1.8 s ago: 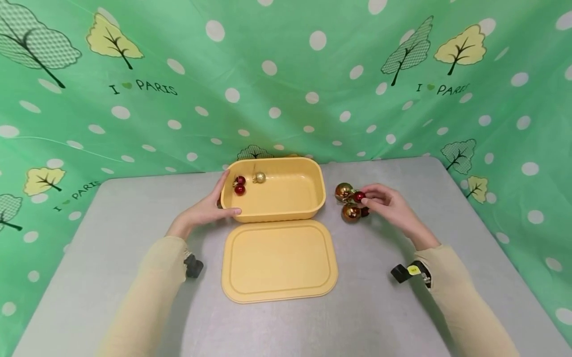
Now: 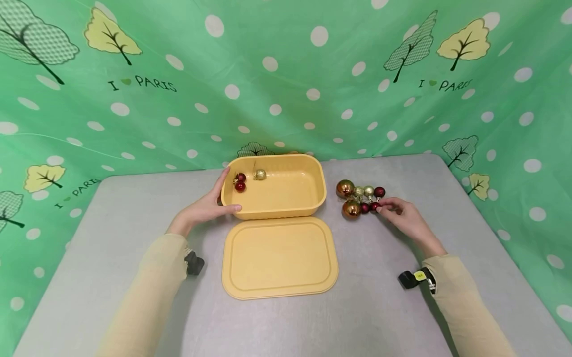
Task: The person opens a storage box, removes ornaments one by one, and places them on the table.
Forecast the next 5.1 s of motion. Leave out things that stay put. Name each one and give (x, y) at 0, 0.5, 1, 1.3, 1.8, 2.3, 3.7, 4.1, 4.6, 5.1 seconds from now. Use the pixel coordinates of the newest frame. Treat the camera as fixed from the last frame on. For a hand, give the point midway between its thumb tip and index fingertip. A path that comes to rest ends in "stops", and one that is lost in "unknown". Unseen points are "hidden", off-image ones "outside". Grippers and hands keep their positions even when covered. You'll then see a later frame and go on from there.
right hand: (378, 207) (378, 208) (377, 208) (378, 207) (363, 192) (323, 179) (256, 178) (252, 178) (256, 181) (258, 187)

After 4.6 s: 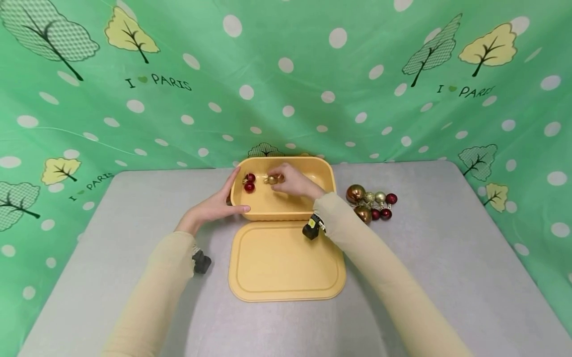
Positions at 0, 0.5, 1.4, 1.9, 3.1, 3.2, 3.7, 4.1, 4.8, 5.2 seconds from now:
small gold ball ornament: (272, 179) (272, 186) (282, 188) (295, 189) (369, 197) (378, 200) (398, 207) (400, 213) stops
right hand: (266, 182) (268, 188) (277, 189) (291, 190) (367, 198) (376, 200) (396, 208) (399, 215) (395, 213) (402, 207)

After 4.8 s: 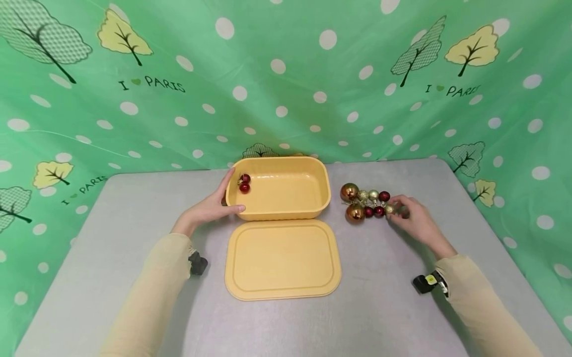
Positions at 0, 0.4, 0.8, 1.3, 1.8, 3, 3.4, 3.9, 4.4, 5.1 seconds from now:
small red ball ornament: (244, 187) (244, 187) (244, 187) (244, 187) (244, 187) (244, 187) (244, 187) (244, 187) (245, 188) (246, 200)
right hand: (388, 211) (394, 204) (382, 195) (352, 188) (327, 186) (275, 189) (259, 192) (245, 194) (239, 191) (241, 201)

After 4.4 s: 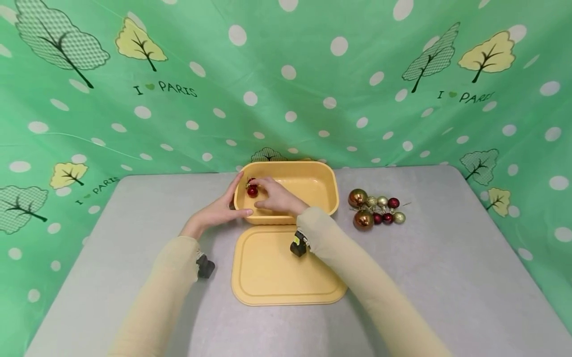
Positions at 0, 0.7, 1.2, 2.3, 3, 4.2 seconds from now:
small red ball ornament: (253, 191) (254, 203) (255, 199) (282, 200) (310, 204) (366, 213)
right hand: (247, 194) (249, 204) (252, 199) (278, 201) (306, 204) (363, 213)

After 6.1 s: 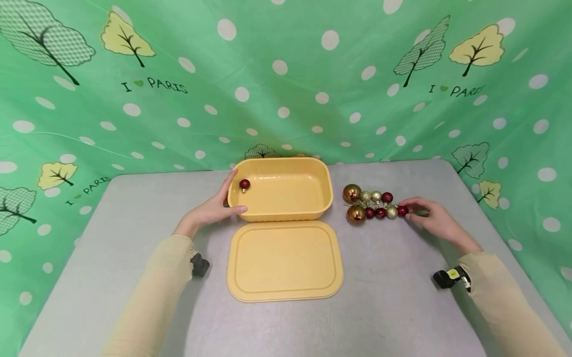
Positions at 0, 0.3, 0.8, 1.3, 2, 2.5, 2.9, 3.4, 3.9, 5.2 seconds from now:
small red ball ornament: (245, 183) (245, 183) (245, 183) (245, 183) (245, 183) (245, 183) (245, 183) (245, 183) (244, 184) (241, 202)
right hand: (403, 211) (401, 208) (405, 200) (376, 190) (316, 189) (278, 190) (259, 187) (245, 187) (237, 184) (235, 200)

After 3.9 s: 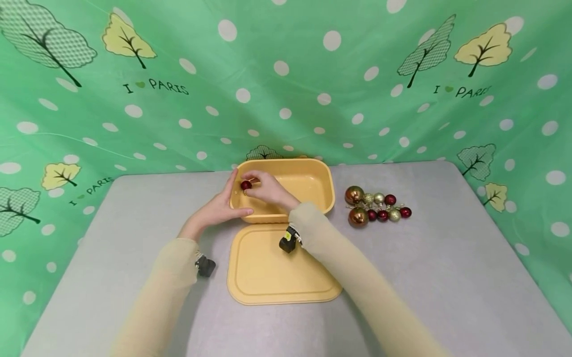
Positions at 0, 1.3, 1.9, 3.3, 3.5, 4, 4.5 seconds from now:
small red ball ornament: (246, 185) (242, 203) (240, 198) (296, 183) (310, 184) (348, 182) (386, 186)
right hand: (238, 185) (236, 202) (235, 198) (293, 183) (307, 183) (347, 180) (387, 184)

